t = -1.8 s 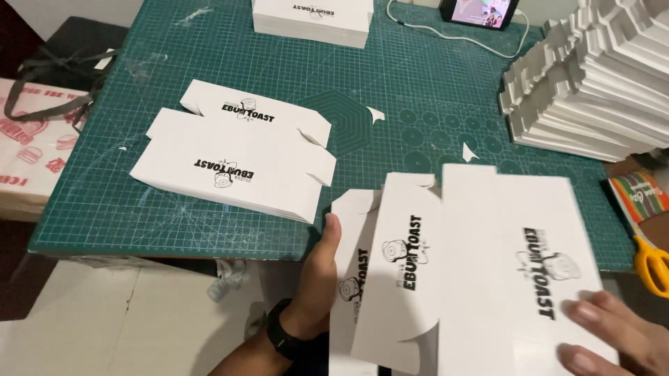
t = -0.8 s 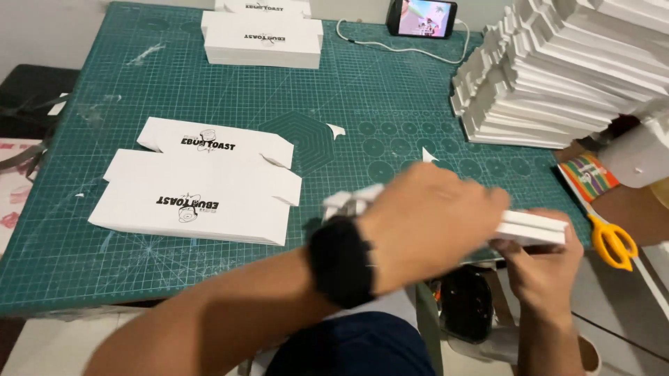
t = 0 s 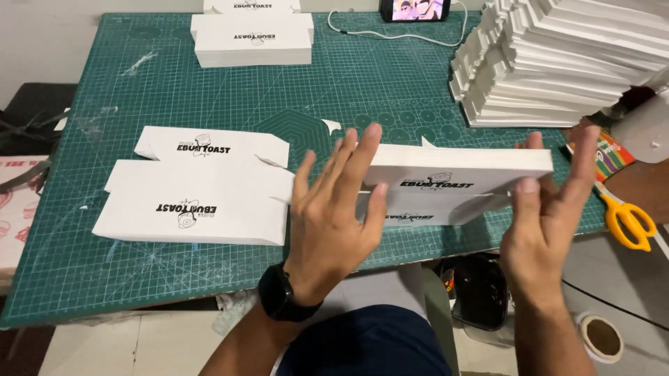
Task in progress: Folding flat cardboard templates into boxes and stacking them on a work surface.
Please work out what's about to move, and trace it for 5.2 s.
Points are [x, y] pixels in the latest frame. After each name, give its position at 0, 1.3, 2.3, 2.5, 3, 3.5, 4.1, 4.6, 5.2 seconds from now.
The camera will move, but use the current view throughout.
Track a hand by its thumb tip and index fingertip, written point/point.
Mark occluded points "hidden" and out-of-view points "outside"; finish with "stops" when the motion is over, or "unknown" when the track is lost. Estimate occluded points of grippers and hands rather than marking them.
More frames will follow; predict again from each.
bundle of white printed cardboard box templates: [439, 186] [417, 338] outside [344, 375] outside outside outside outside outside
left hand: [381, 186]/[371, 137] [311, 286]/[329, 292] [294, 349]/outside [286, 335]/[276, 365] [290, 361]/outside [285, 342]/[280, 347] [305, 357]/[299, 368] [287, 374]/[296, 375] outside
right hand: [524, 182]/[583, 137] [513, 334]/[458, 267] [384, 360]/[345, 332] [378, 349]/[350, 320] [371, 370]/[352, 344] [362, 357]/[362, 333] outside/[342, 328] outside/[336, 352] outside/[328, 356]

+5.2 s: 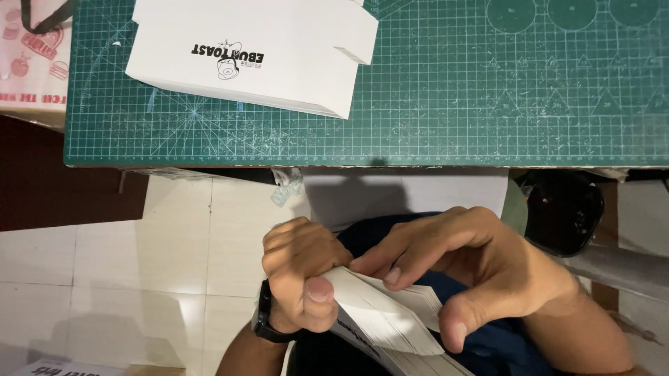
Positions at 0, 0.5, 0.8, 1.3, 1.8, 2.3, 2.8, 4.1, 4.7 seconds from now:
bundle of white printed cardboard box templates: [378, 326] [384, 325] [387, 322] [398, 320] [395, 318] [396, 317] [401, 319] [408, 320] [409, 318]
left hand: [319, 283]/[342, 278] [317, 280]/[341, 273] [314, 284]/[344, 265] [338, 311]/[380, 231] [329, 312]/[376, 232] [331, 312]/[375, 232] [337, 309]/[384, 231] [354, 334]/[401, 250] [350, 333]/[396, 251]
right hand: [449, 323]/[395, 275] [450, 323]/[394, 274] [444, 314]/[396, 267] [458, 341]/[446, 271] [453, 332]/[440, 268] [461, 333]/[444, 268] [460, 332]/[436, 274] [464, 336]/[448, 275] [454, 309]/[443, 265]

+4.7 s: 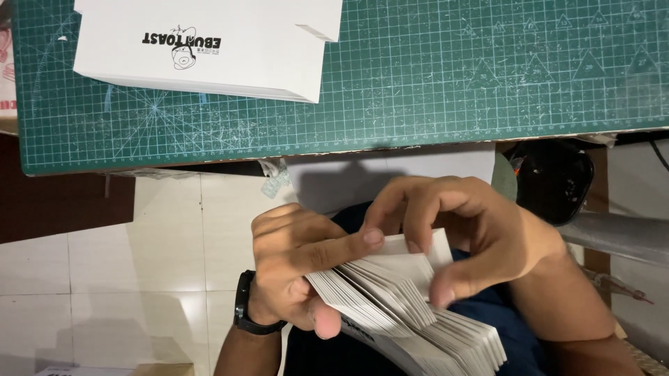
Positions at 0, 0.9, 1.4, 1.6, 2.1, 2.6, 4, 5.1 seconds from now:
left hand: [325, 330]/[373, 238] [332, 329]/[378, 235] [337, 328]/[382, 234] [336, 326]/[381, 234] [338, 324]/[379, 231] [340, 325]/[382, 231] [341, 319]/[378, 223] [352, 318]/[381, 223]
right hand: [433, 296]/[419, 251] [436, 311]/[434, 256] [449, 322]/[425, 255] [438, 317]/[426, 254] [434, 300]/[421, 264] [424, 326]/[425, 259] [420, 321]/[413, 252] [420, 321]/[423, 260]

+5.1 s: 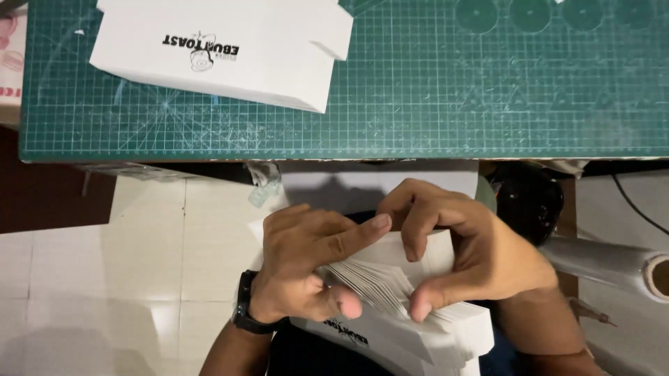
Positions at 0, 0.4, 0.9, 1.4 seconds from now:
left hand: [353, 310]/[382, 224] [350, 311]/[377, 221] [361, 315]/[379, 212] [360, 314]/[372, 206]
right hand: [417, 315]/[421, 259] [412, 304]/[414, 260] [415, 318]/[422, 260] [409, 277]/[421, 240]

